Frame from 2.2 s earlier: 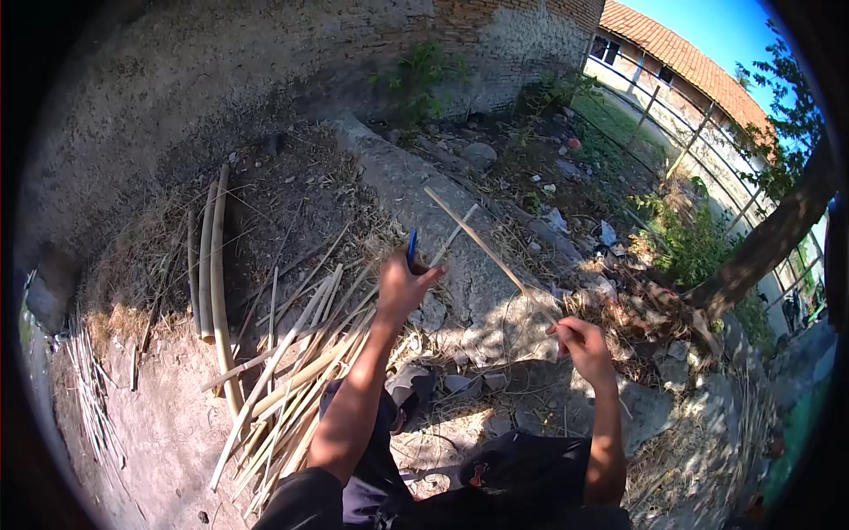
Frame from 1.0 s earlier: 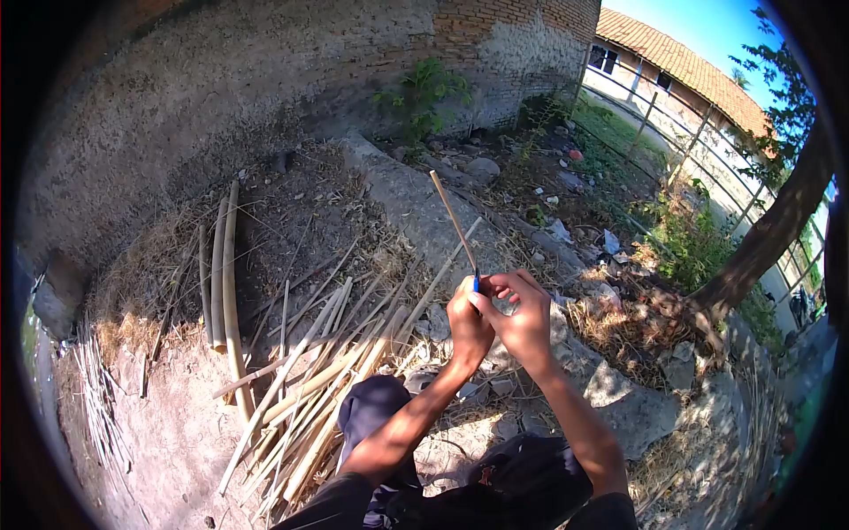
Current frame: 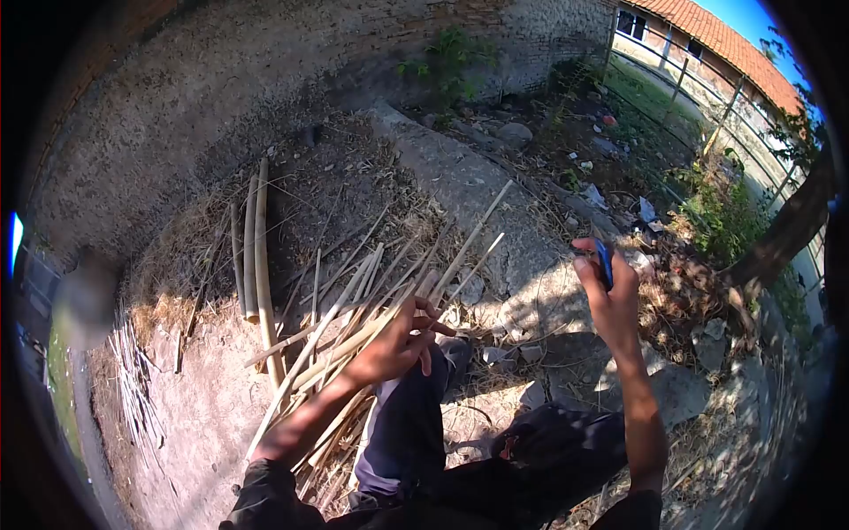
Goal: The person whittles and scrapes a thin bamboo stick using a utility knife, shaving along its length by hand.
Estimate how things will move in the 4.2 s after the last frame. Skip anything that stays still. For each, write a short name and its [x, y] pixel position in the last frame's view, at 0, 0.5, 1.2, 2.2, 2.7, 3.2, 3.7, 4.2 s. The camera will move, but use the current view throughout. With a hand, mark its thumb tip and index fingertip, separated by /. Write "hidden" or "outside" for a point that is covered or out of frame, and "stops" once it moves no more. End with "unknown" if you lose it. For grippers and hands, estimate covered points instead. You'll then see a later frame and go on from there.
blue utility knife: [604, 264] [560, 286] [550, 289] [499, 322] [497, 323] [499, 317] [542, 296] [590, 269]
thin bamboo stick: [431, 322] [469, 374] [453, 367] [460, 370] [457, 370] [457, 372] [453, 361] [500, 346]
left hand: [431, 334]/[433, 317] [467, 396]/[469, 367] [441, 329]/[446, 317] [475, 343]/[476, 360] [478, 344]/[478, 362] [474, 348]/[472, 365] [473, 335]/[477, 354] [522, 315]/[534, 333]
right hand: [578, 262]/[579, 249] [533, 283]/[533, 275] [523, 294]/[524, 280] [494, 332]/[502, 305] [492, 332]/[505, 314] [494, 324]/[509, 315] [574, 263]/[577, 259] [564, 263]/[560, 260]

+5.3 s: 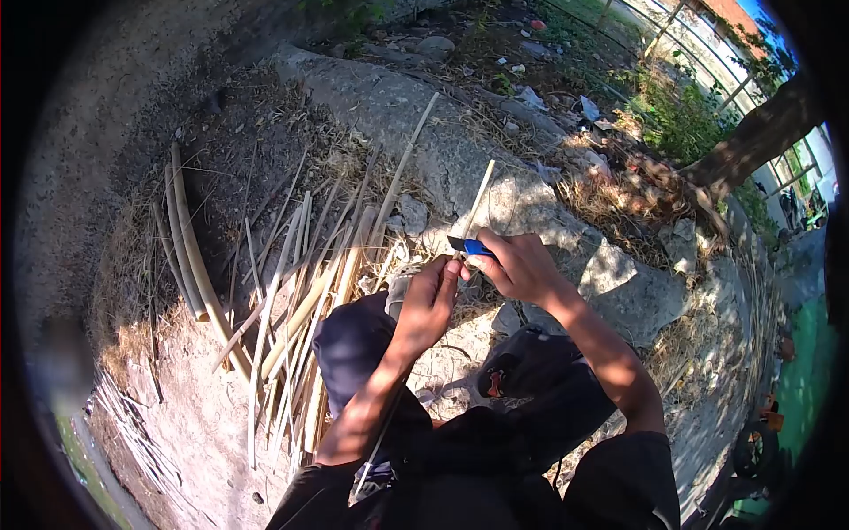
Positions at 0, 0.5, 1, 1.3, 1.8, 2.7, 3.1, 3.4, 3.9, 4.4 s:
blue utility knife: [479, 248] [469, 253] [543, 201] [554, 190] [591, 194] [484, 241] [469, 262] [463, 258] [454, 254] [451, 244]
thin bamboo stick: [439, 298] [432, 310] [445, 313] [457, 313] [487, 297] [454, 278] [444, 274] [437, 270] [425, 282] [421, 280]
left hand: [457, 265]/[467, 282] [450, 267]/[454, 278] [470, 271]/[479, 287] [475, 287]/[480, 286] [470, 315]/[487, 335] [440, 280]/[464, 293] [443, 280]/[461, 295] [440, 281]/[444, 292] [431, 281]/[427, 292] [427, 274]/[428, 282]
right hand: [474, 261]/[483, 245] [468, 257]/[479, 240] [529, 178]/[519, 197] [529, 179]/[524, 184] [586, 163]/[566, 157] [486, 251]/[482, 243] [471, 273]/[478, 258] [463, 270]/[474, 256] [451, 261]/[465, 247] [447, 251]/[462, 234]

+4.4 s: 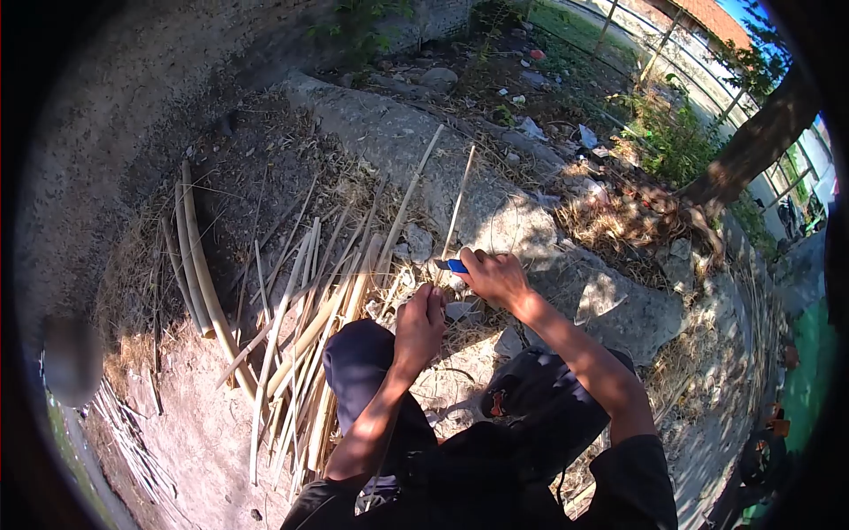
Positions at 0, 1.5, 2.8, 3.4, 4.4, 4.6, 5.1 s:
blue utility knife: [458, 266] [454, 283] [513, 230] [502, 249] [465, 268] [495, 232] [559, 210]
thin bamboo stick: [431, 298] [435, 303] [455, 297] [457, 299] [441, 309] [449, 323] [444, 318]
left hand: [437, 292]/[437, 300] [442, 300]/[441, 310] [450, 301]/[460, 321] [460, 300]/[470, 319] [451, 302]/[448, 318] [460, 314]/[456, 328] [453, 318]/[452, 340]
right hand: [454, 273]/[468, 258] [455, 286]/[466, 274] [487, 233]/[486, 230] [481, 252]/[477, 256] [484, 263]/[480, 254] [508, 233]/[510, 230] [542, 191]/[544, 206]

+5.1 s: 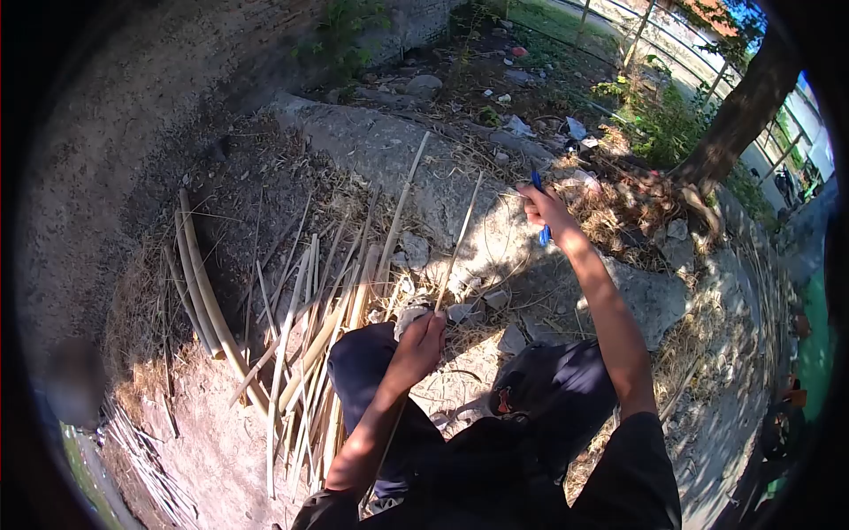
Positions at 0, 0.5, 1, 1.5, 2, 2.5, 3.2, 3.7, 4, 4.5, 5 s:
blue utility knife: [540, 203] [546, 210] [559, 186] [563, 190] [521, 224] [525, 223] [526, 221] [464, 291] [456, 295] [479, 265] [552, 213]
thin bamboo stick: [434, 318] [464, 325] [468, 326] [463, 316] [465, 310] [464, 308] [459, 305] [447, 305] [439, 310] [449, 309] [483, 299]
left hand: [442, 317]/[443, 338] [472, 325]/[472, 342] [476, 329]/[480, 343] [463, 317]/[485, 335] [462, 312]/[478, 315] [463, 311]/[472, 317] [458, 309]/[459, 319] [452, 308]/[454, 312] [447, 313]/[449, 308] [457, 313]/[459, 318] [452, 362]/[453, 347]
right hand: [520, 186]/[524, 201] [520, 202]/[518, 198] [538, 185]/[535, 185] [539, 198]/[543, 191] [496, 232]/[485, 223] [496, 231]/[487, 215] [507, 203]/[497, 216] [464, 299]/[473, 289] [458, 305]/[472, 293] [462, 268]/[468, 273] [527, 200]/[521, 204]

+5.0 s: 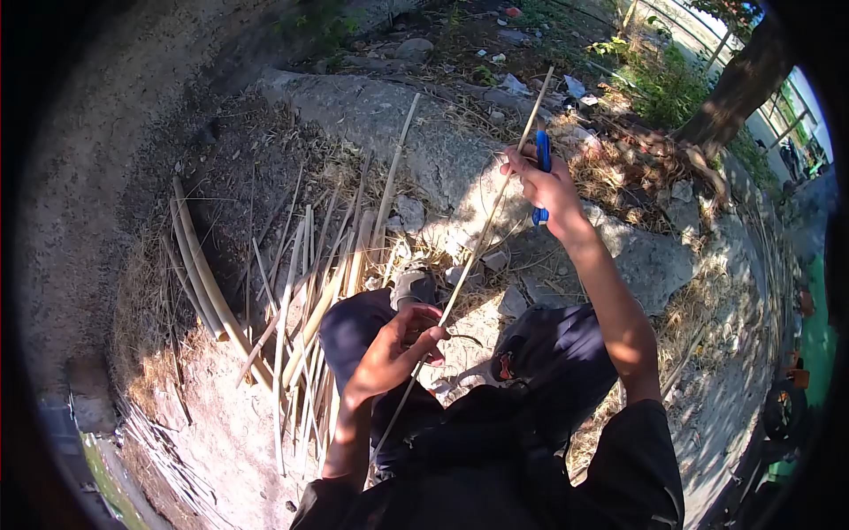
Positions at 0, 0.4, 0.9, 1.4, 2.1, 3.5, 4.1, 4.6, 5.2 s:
blue utility knife: [543, 167] [598, 152] [655, 160] [668, 176] [563, 173] [548, 169] [566, 158] [499, 182] [500, 168]
thin bamboo stick: [470, 262] [499, 224] [530, 199] [483, 134] [400, 165] [517, 138] [536, 129] [496, 142] [488, 157]
left hand: [438, 331]/[440, 315] [422, 326]/[418, 304] [387, 294]/[381, 275] [372, 154]/[371, 141] [429, 159]/[441, 140] [502, 233]/[508, 227] [503, 216]/[507, 236] [483, 209]/[481, 226] [474, 219]/[470, 238]
right hand: [514, 153]/[508, 158] [585, 131]/[571, 119] [655, 137]/[645, 116] [674, 145]/[665, 137] [557, 137]/[541, 138] [509, 157]/[505, 158] [529, 146]/[525, 140] [506, 187]/[508, 168] [512, 162]/[509, 154]

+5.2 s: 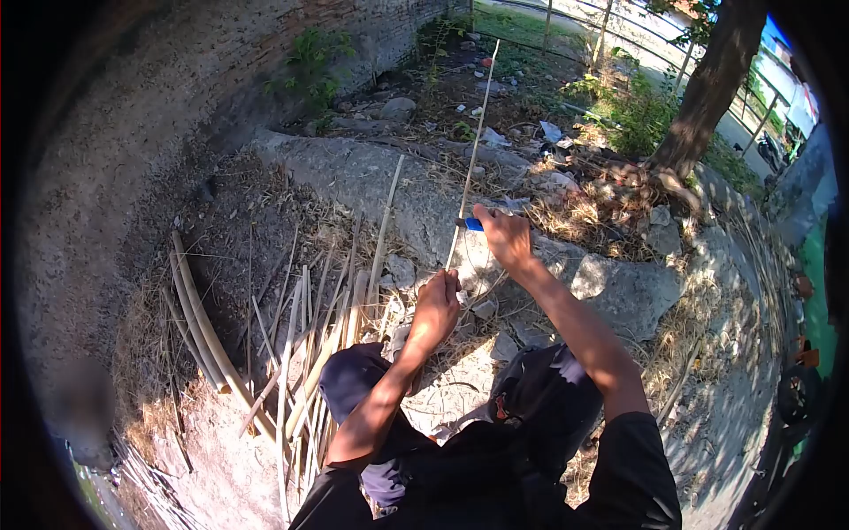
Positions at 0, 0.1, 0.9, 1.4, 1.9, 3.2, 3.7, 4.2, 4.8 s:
blue utility knife: [474, 224] [481, 208] [527, 206] [465, 235] [461, 241] [472, 220] [461, 245] [460, 235] [493, 236]
thin bamboo stick: [460, 216] [465, 222] [511, 166] [460, 181] [454, 194] [455, 207] [458, 206] [453, 214] [441, 249]
left hand: [452, 272]/[451, 289] [454, 277]/[453, 295] [477, 263]/[471, 262] [445, 261]/[447, 263] [443, 259]/[440, 272] [454, 262]/[464, 275] [454, 265]/[456, 274] [447, 272]/[442, 282] [425, 348]/[427, 356]
right hand: [484, 217]/[481, 210] [492, 207]/[491, 202] [492, 202]/[489, 205] [468, 246]/[468, 227] [473, 241]/[464, 224] [479, 227]/[477, 227] [467, 253]/[469, 243] [458, 241]/[471, 233] [473, 221]/[462, 232]

